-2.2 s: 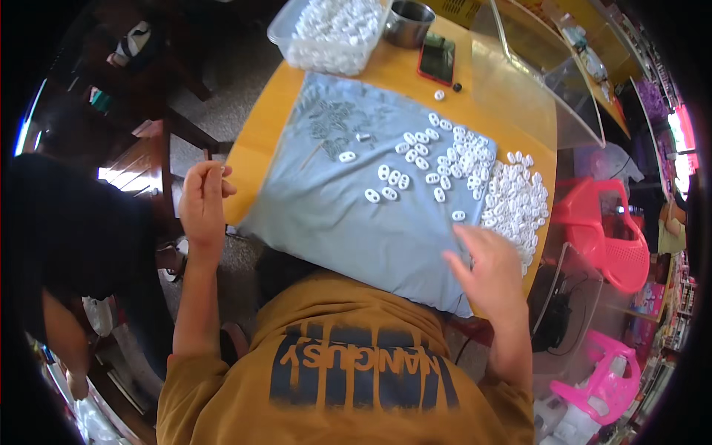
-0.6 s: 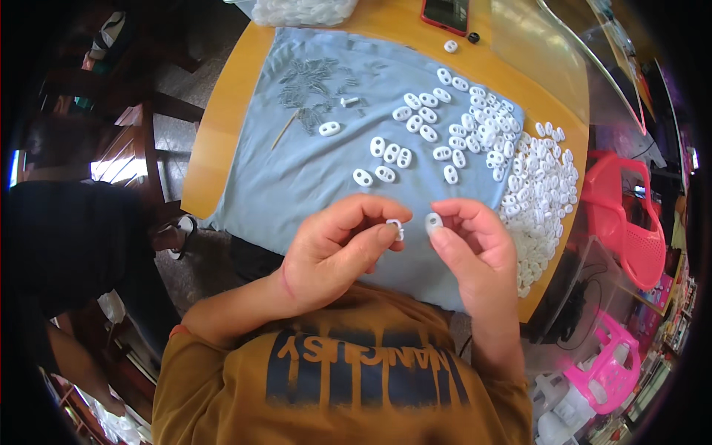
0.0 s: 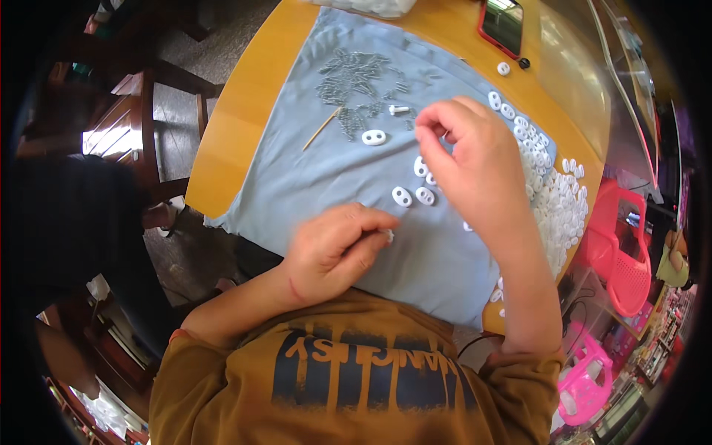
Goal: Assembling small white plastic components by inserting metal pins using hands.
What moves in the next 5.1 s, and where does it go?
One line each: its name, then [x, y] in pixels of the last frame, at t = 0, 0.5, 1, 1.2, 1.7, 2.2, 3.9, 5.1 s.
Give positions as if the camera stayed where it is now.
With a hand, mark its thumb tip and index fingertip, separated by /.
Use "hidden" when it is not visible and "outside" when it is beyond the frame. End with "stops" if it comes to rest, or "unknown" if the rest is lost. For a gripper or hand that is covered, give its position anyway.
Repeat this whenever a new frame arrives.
white plastic cord-lock plunger: [389, 236] [394, 241] [396, 241] [397, 241] [390, 223] hidden [424, 257] [420, 253]
left hand: [378, 237]/[390, 222] [383, 243]/[398, 228] [384, 245]/[399, 230] [385, 244]/[400, 229] [375, 225]/[397, 206] [413, 256]/[417, 244] [411, 268]/[425, 244] [412, 259]/[413, 247]
right hand: [431, 130]/[437, 129] [428, 117]/[429, 117] [430, 118]/[433, 116] [431, 121]/[435, 116] [435, 193]/[442, 163] [437, 251]/[446, 220] [444, 257]/[460, 230] [431, 260]/[448, 246]

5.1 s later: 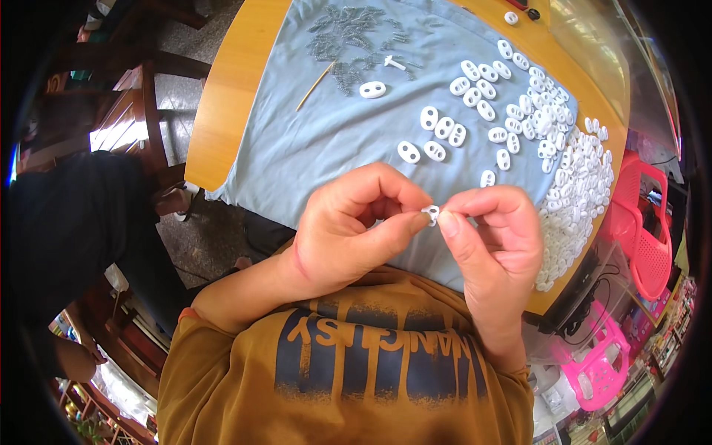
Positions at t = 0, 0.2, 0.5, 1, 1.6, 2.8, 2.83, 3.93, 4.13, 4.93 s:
white plastic cord-lock plunger: [431, 215] [433, 211] [426, 205] [418, 210] [389, 181] [417, 197] [417, 197] [423, 195] [423, 195] [437, 216]
white oval two-hole shell: [435, 151] [435, 151] [435, 151] [435, 151] [433, 151] [454, 185] [455, 185] [440, 182] [436, 185] [441, 201]
small metal spring: hidden hidden [440, 206] [424, 194] [405, 180] [434, 197] [435, 197] hidden hidden hidden
left hand: [422, 222]/[422, 207] [417, 218]/[419, 206] [414, 215]/[414, 196] [409, 221]/[408, 205] [382, 187]/[374, 169] [407, 204]/[412, 177] [408, 205]/[414, 179] [416, 209]/[419, 178] [419, 209]/[415, 165] [419, 223]/[433, 175]
right hand: [444, 222]/[462, 206] [444, 220]/[460, 205] [450, 220]/[460, 190] [431, 214]/[428, 215] [435, 168]/[442, 148] [469, 195]/[468, 174] [469, 195]/[469, 174] [448, 203]/[452, 175] [446, 204]/[450, 179] [436, 229]/[448, 181]

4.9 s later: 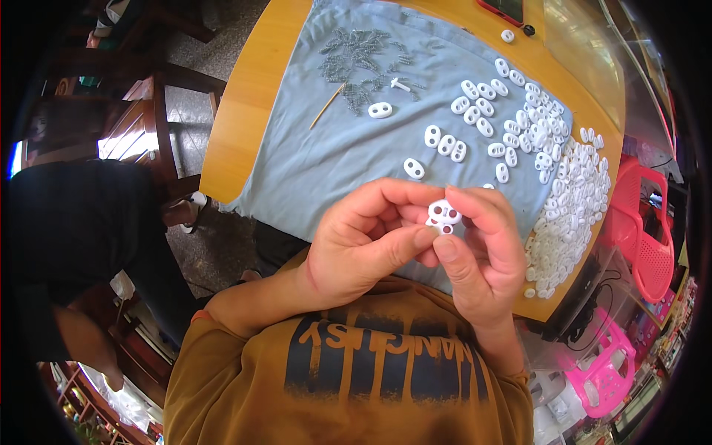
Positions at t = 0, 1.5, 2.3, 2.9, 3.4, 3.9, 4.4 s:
white plastic cord-lock plunger: [441, 227] [450, 246] hidden hidden hidden hidden hidden
white oval two-hole shell: [444, 212] [452, 233] [436, 245] [434, 225] [439, 243] [427, 241] [435, 232]
left hand: [425, 233]/[436, 189] [430, 258]/[446, 213] [421, 258]/[430, 225] [421, 242]/[431, 197] [421, 265]/[440, 226] [416, 259]/[431, 226] [423, 247]/[438, 212]
right hand: [440, 239]/[450, 195] [447, 260]/[455, 208] [435, 260]/[437, 223] [425, 241]/[440, 207] [443, 269]/[445, 230] [430, 250]/[432, 228] [441, 249]/[438, 215]

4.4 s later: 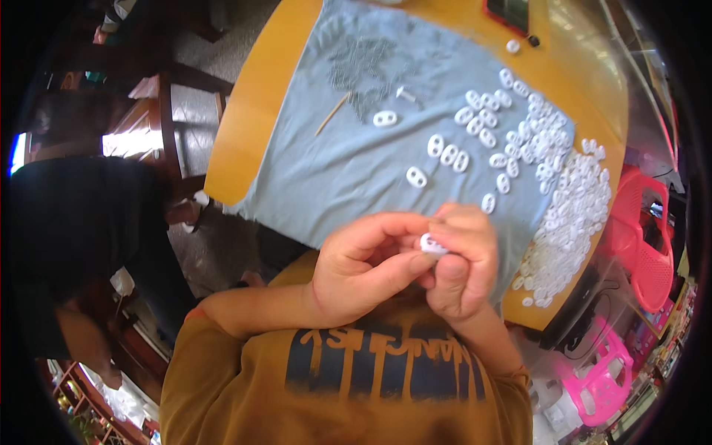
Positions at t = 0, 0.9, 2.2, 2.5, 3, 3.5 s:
left hand: [422, 259]/[437, 225] outside [396, 116]/[408, 105] [403, 105]/[403, 99] [402, 106]/[397, 105] [406, 197]/[426, 190]
right hand: [439, 261]/[437, 228] [396, 233]/[399, 228] [371, 278]/[395, 278] [370, 278]/[383, 273] [371, 274]/[385, 269] [445, 218]/[437, 203]

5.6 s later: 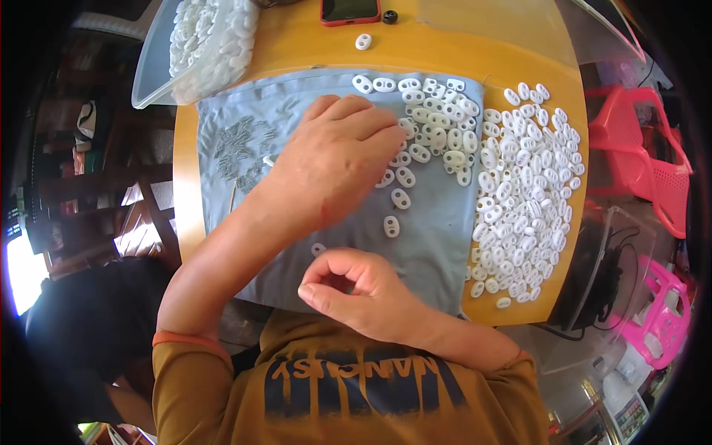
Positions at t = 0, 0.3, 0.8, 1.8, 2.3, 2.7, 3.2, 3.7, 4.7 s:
white plastic cord-lock plunger: hidden [403, 128] [395, 139] [325, 233] [341, 224] [308, 235] [328, 245] [336, 242] [340, 247]
left hand: [375, 155]/[399, 137] [386, 144]/[390, 128] [391, 148]/[384, 135] [315, 240]/[329, 223] [315, 223]/[323, 199] [298, 241]/[302, 231] [316, 249]/[322, 232] [325, 249]/[329, 231] [328, 254]/[327, 239]
right hand: [307, 293]/[308, 290] [300, 304]/[302, 305] [321, 284]/[323, 281] [343, 248]/[348, 243] [355, 242]/[349, 231] [332, 255]/[323, 243] [361, 240]/[349, 228] [354, 248]/[343, 234] [352, 255]/[342, 242]

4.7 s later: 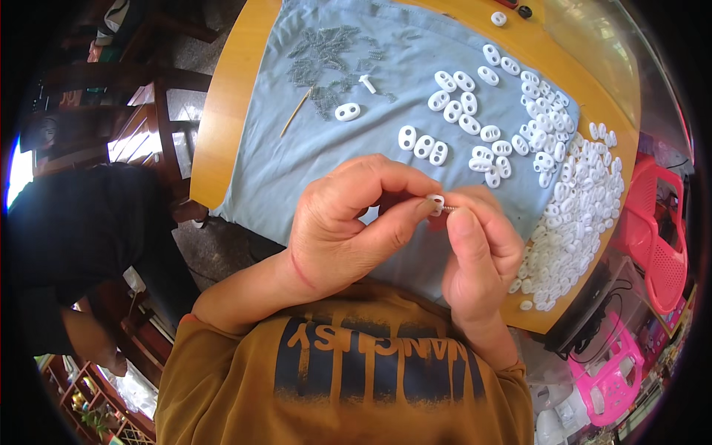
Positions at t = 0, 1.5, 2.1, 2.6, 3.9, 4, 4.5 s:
small metal spring: [449, 208] hidden hidden hidden hidden hidden [380, 193]
white plastic cord-lock plunger: [435, 205] [443, 204] [436, 199] [432, 202] [410, 210] [408, 210] [367, 195]
left hand: [415, 208]/[425, 192] [413, 206]/[428, 195] [414, 207]/[426, 182] [407, 206]/[420, 194] [403, 220]/[411, 199] [399, 220]/[407, 201] [357, 199]/[360, 180]
right hand: [447, 217]/[439, 200] [451, 211]/[447, 210] [455, 210]/[455, 196] [446, 211]/[438, 202] [428, 217]/[422, 218] [423, 217]/[418, 218] [475, 195]/[490, 173]

